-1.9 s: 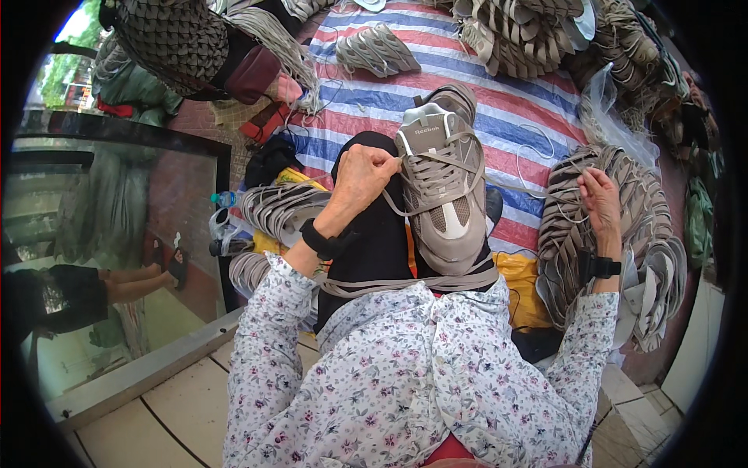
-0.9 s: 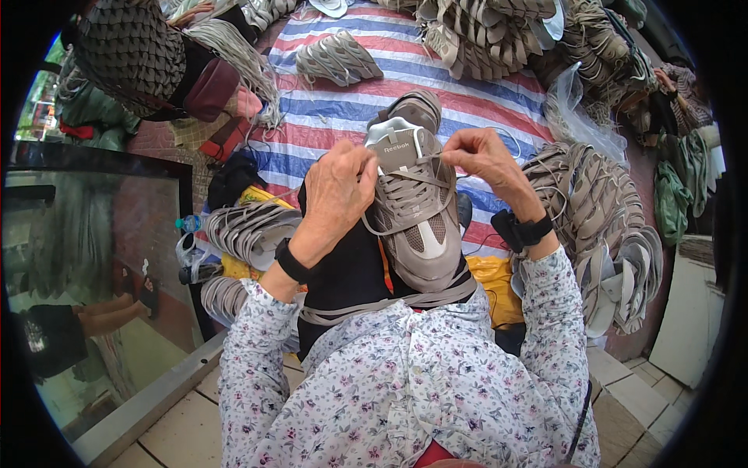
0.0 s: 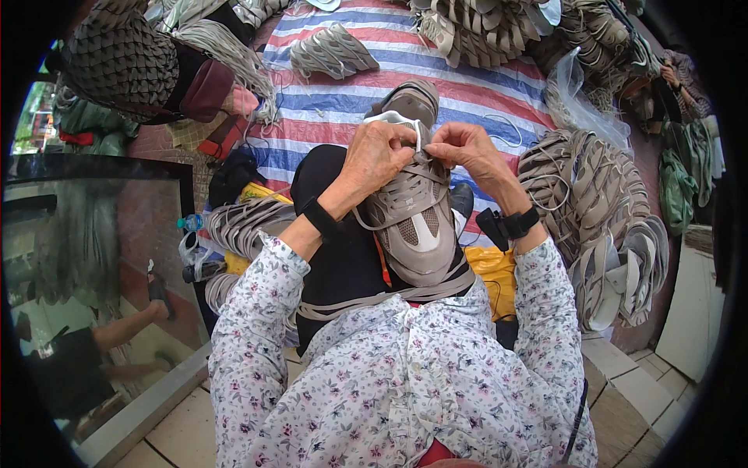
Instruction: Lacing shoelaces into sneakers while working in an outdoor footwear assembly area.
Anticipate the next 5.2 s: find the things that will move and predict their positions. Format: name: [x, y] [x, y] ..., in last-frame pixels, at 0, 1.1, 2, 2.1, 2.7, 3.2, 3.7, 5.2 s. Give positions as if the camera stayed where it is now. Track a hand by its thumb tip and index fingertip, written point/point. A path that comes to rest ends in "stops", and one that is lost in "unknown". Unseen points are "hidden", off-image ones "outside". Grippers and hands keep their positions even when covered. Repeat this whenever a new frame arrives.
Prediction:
flat taupe shoelace: [407, 190] [405, 183] [410, 169] [410, 167] stops
left hand: [408, 148]/[414, 137] [363, 157]/[364, 158] [330, 146]/[328, 148] [319, 141]/[317, 143] [165, 179]/[166, 181] [282, 158]/[282, 143] [387, 155]/[382, 151] [373, 164]/[375, 160]
right hand: [426, 148]/[431, 150] [390, 158]/[388, 156] [449, 98]/[442, 95] [470, 74]/[466, 70] [519, 78]/[522, 75] [505, 92]/[504, 83] [420, 141]/[413, 133] [459, 84]/[456, 83]

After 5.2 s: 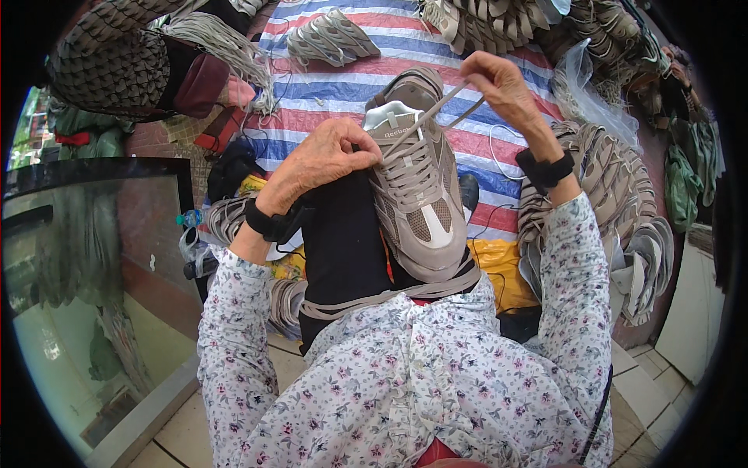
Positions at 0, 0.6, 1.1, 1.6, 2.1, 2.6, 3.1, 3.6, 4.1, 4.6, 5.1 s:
flat taupe shoelace: [410, 161] [408, 172] [406, 176] [407, 171] [404, 167] [397, 174] [390, 202] [407, 174] [407, 177] stops
left hand: [376, 162]/[378, 157] [377, 140]/[372, 133] [385, 131]/[381, 126] [366, 140]/[362, 139] [241, 149]/[245, 159] [121, 175]/[137, 152] [153, 412]/[162, 405] [349, 172]/[358, 172] [360, 156]/[360, 165] stops
right hand: [468, 76]/[464, 74] [419, 155]/[425, 144] [414, 163]/[418, 157] [429, 128]/[431, 122] [430, 148]/[419, 144] [416, 135]/[409, 128] [582, 71]/[567, 56] [532, 123]/[529, 118] [439, 132]/[436, 130] [433, 122]/[433, 117] [392, 144]/[388, 137]

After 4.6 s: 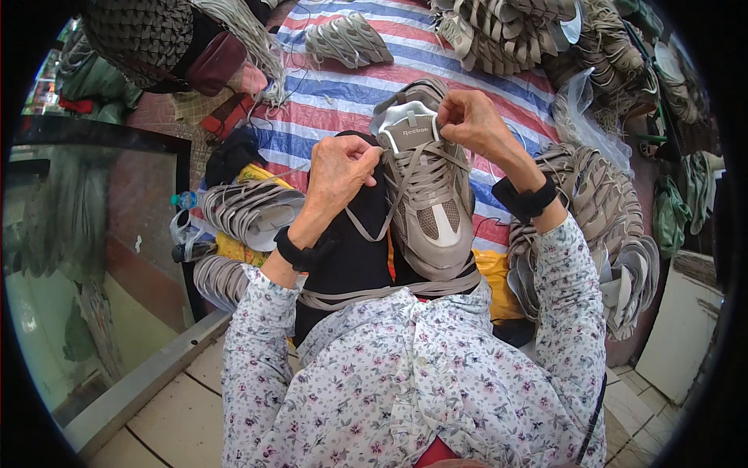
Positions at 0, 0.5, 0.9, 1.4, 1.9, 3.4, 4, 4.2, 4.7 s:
left hand: [377, 150]/[374, 158] [379, 147]/[374, 155] [388, 138]/[378, 147] [393, 137]/[387, 135] [411, 144]/[407, 140] [430, 142]/[426, 143] [366, 104]/[363, 102] [301, 111]/[300, 108] [231, 165]/[232, 162]
right hand: [446, 126]/[447, 122] [407, 141]/[404, 135] [407, 145]/[401, 137] [455, 85]/[461, 87] [454, 84]/[449, 88] [447, 145]/[449, 141] [435, 135]/[434, 137] stops

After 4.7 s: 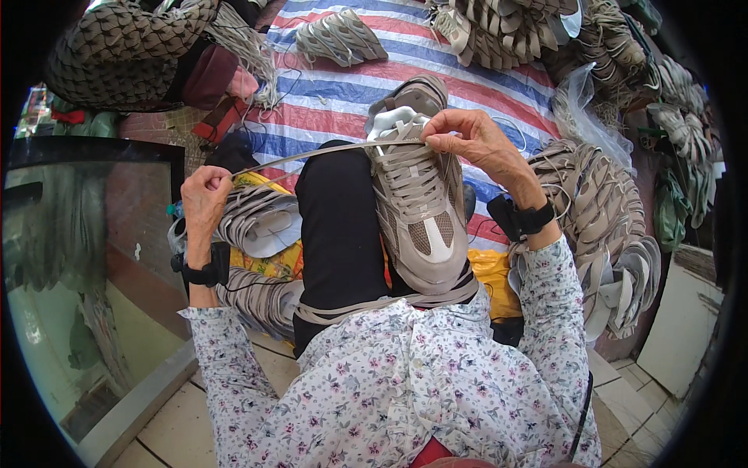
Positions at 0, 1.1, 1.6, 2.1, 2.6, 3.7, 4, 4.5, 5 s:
taupe Reebok sneaker upper, laced: [420, 200] [421, 202] [419, 201] [421, 202] [372, 163] [378, 332] [338, 276] [376, 270] [422, 208]
taupe Reebok sneaker upper, unlaced: hidden hidden hidden hidden [422, 220] [419, 190] [421, 186] [468, 82] [539, 128]
flat taupe shoelace: [410, 171] [410, 176] [411, 173] [412, 172] [351, 134] [209, 268] [368, 386] [356, 325] [420, 198]
left hand: [224, 177]/[225, 174] [377, 145]/[377, 150] [370, 130]/[381, 129] [403, 126]/[399, 132] [350, 93]/[361, 91] [251, 413]/[249, 403] [302, 344]/[288, 326] [313, 313]/[305, 301] [403, 140]/[413, 134]
right hand: [429, 142]/[427, 141] [421, 147]/[420, 145] [454, 126]/[446, 122] [466, 182]/[462, 170] [455, 179]/[453, 162] [470, 165]/[464, 158] [416, 119]/[418, 118] [538, 86]/[538, 92] [560, 109]/[547, 99]

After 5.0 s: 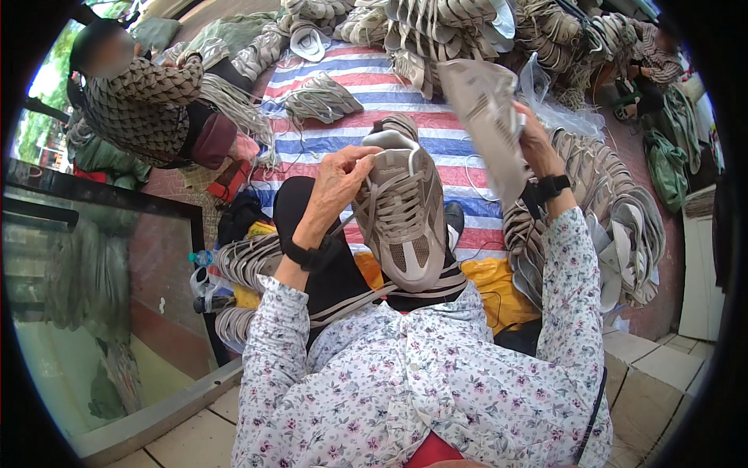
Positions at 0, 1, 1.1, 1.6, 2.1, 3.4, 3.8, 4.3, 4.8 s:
taupe Reebok sneaker upper, unlaced: [489, 123] [407, 221] [412, 224] [415, 222] [405, 230] [397, 206] stops
flat taupe shoelace: hidden hidden hidden hidden hidden [367, 282] [350, 242] [358, 223] [381, 237]
left hand: [371, 158]/[380, 154] [360, 147]/[364, 152] [369, 145]/[379, 161] [373, 155]/[381, 163] [374, 195]/[383, 152] [356, 286]/[362, 283] [265, 256]/[273, 268] [271, 249]/[265, 250] [384, 242]/[385, 250]
right hand: [504, 101]/[492, 97] [405, 126]/[404, 147] [412, 131]/[408, 155] [414, 133]/[410, 144] [399, 141]/[396, 155] [376, 276]/[380, 276] [436, 231]/[424, 233] [512, 164]/[495, 150] [394, 226]/[395, 233]

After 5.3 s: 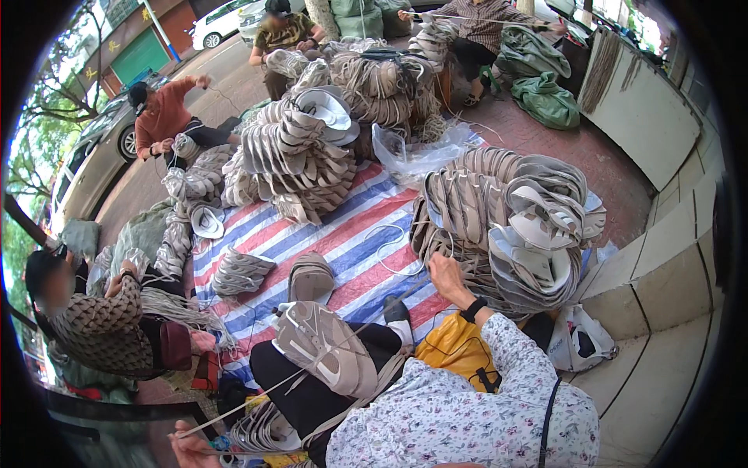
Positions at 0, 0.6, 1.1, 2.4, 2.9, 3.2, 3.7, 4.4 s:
flat taupe shoelace: [306, 370] [316, 379] [290, 406] [315, 389] [316, 387] [314, 388] [315, 388] [312, 369]
left hand: [173, 437]/[177, 434] outside/[137, 466] outside/[130, 460] [275, 416]/[284, 412] [287, 403]/[296, 400] [289, 400]/[299, 397] [289, 388]/[296, 381] [295, 364]/[303, 353]
right hand: [429, 260]/[433, 263] [468, 279]/[469, 278] [392, 292]/[392, 290] [329, 341]/[328, 338] [332, 344]/[317, 344] [327, 349]/[312, 349] [332, 362]/[324, 361] [274, 339]/[267, 340]

